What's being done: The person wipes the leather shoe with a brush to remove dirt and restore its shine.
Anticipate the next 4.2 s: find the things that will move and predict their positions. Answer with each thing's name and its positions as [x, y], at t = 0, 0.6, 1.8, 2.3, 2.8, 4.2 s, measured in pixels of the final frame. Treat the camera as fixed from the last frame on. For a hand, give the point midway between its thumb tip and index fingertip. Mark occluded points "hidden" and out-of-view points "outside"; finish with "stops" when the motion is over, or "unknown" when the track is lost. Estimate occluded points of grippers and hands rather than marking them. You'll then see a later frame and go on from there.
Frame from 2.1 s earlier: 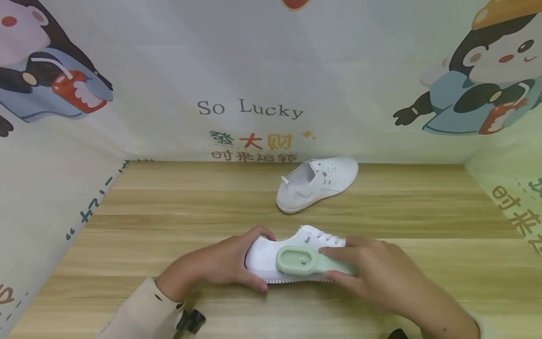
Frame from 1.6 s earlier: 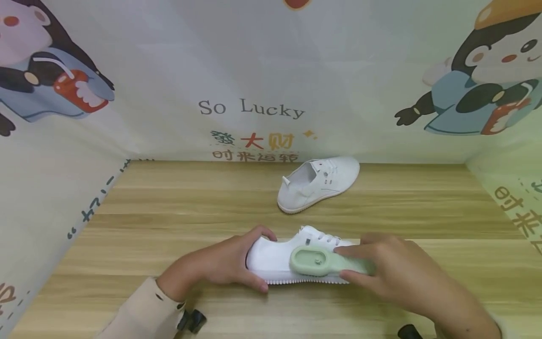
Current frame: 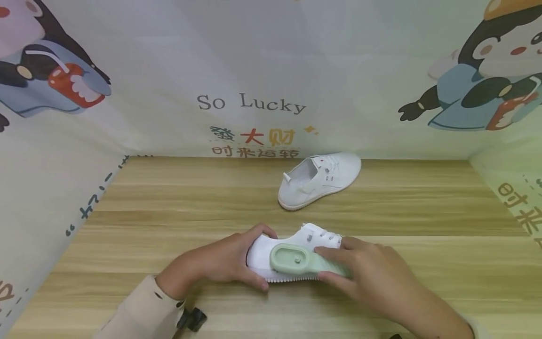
light green shoe brush: [314, 262] [344, 257] [297, 266] [314, 261] [344, 258] [307, 265]
right hand: [307, 257] [337, 254] [290, 262] [307, 259] [336, 253] [301, 262]

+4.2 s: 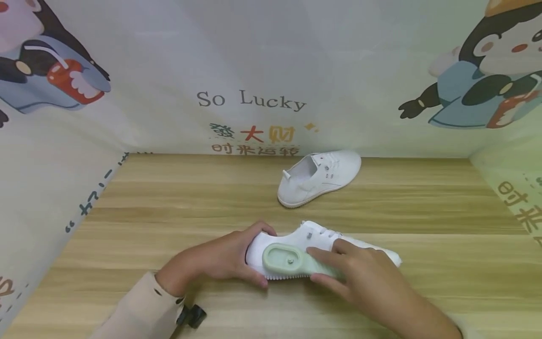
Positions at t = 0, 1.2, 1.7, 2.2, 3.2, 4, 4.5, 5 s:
white leather shoe: [314, 244] [310, 251] [310, 253] [313, 243] [313, 242] [315, 256] [317, 256] [313, 250]
light green shoe brush: [307, 263] [348, 258] [358, 262] [325, 262] [329, 261] [374, 267] [386, 268] [349, 268]
right hand: [300, 259] [340, 255] [349, 257] [318, 257] [322, 256] [366, 262] [374, 263] [341, 264]

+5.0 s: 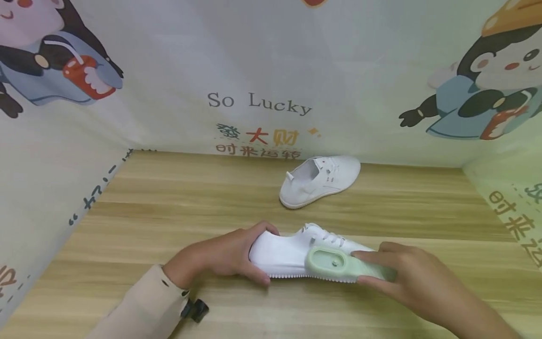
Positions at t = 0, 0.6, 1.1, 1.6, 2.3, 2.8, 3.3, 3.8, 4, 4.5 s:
light green shoe brush: [350, 266] [327, 263] [313, 261] [326, 265] [368, 270] [393, 270] [384, 274] [336, 269] [327, 266] [310, 267]
right hand: [342, 262] [317, 256] [304, 256] [317, 260] [358, 265] [381, 268] [370, 271] [327, 263] [317, 262] [302, 261]

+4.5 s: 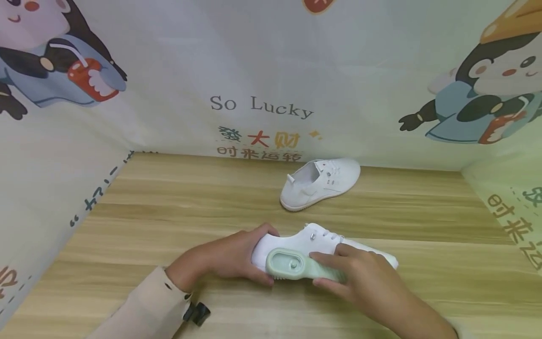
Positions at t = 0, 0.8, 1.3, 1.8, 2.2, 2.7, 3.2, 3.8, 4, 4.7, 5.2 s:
white leather shoe: [318, 247] [306, 244] [305, 245] [307, 250] stops
light green shoe brush: [311, 268] [353, 261] [368, 253] [368, 256] [371, 262] [382, 256] [382, 250] [368, 249] [373, 246] [372, 253] [373, 246]
left hand: [271, 253] [261, 243] [257, 245] [259, 248] [259, 257] [259, 261] [259, 245] [260, 251] stops
right hand: [303, 263] [345, 258] [360, 251] [360, 252] [358, 257] [370, 255] [373, 252] [356, 250] [359, 247] [360, 253] [361, 244]

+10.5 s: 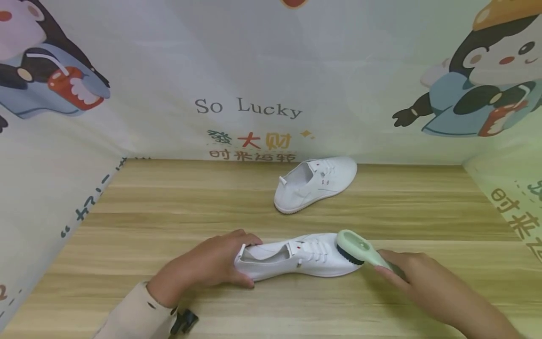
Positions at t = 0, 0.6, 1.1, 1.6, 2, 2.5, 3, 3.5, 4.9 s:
white leather shoe: [302, 256] [302, 256] [306, 256] [310, 262] [312, 268] [310, 273] [309, 275] [306, 278] [309, 274]
light green shoe brush: [373, 256] [372, 248] [374, 243] [374, 242] [374, 247] [373, 257] [349, 264] [314, 265] [358, 265]
left hand: [254, 256] [254, 254] [255, 246] [255, 246] [259, 255] [256, 239] stops
right hand: [357, 258] [359, 249] [361, 242] [362, 240] [360, 244] [359, 254] [340, 258] [302, 260] [345, 260]

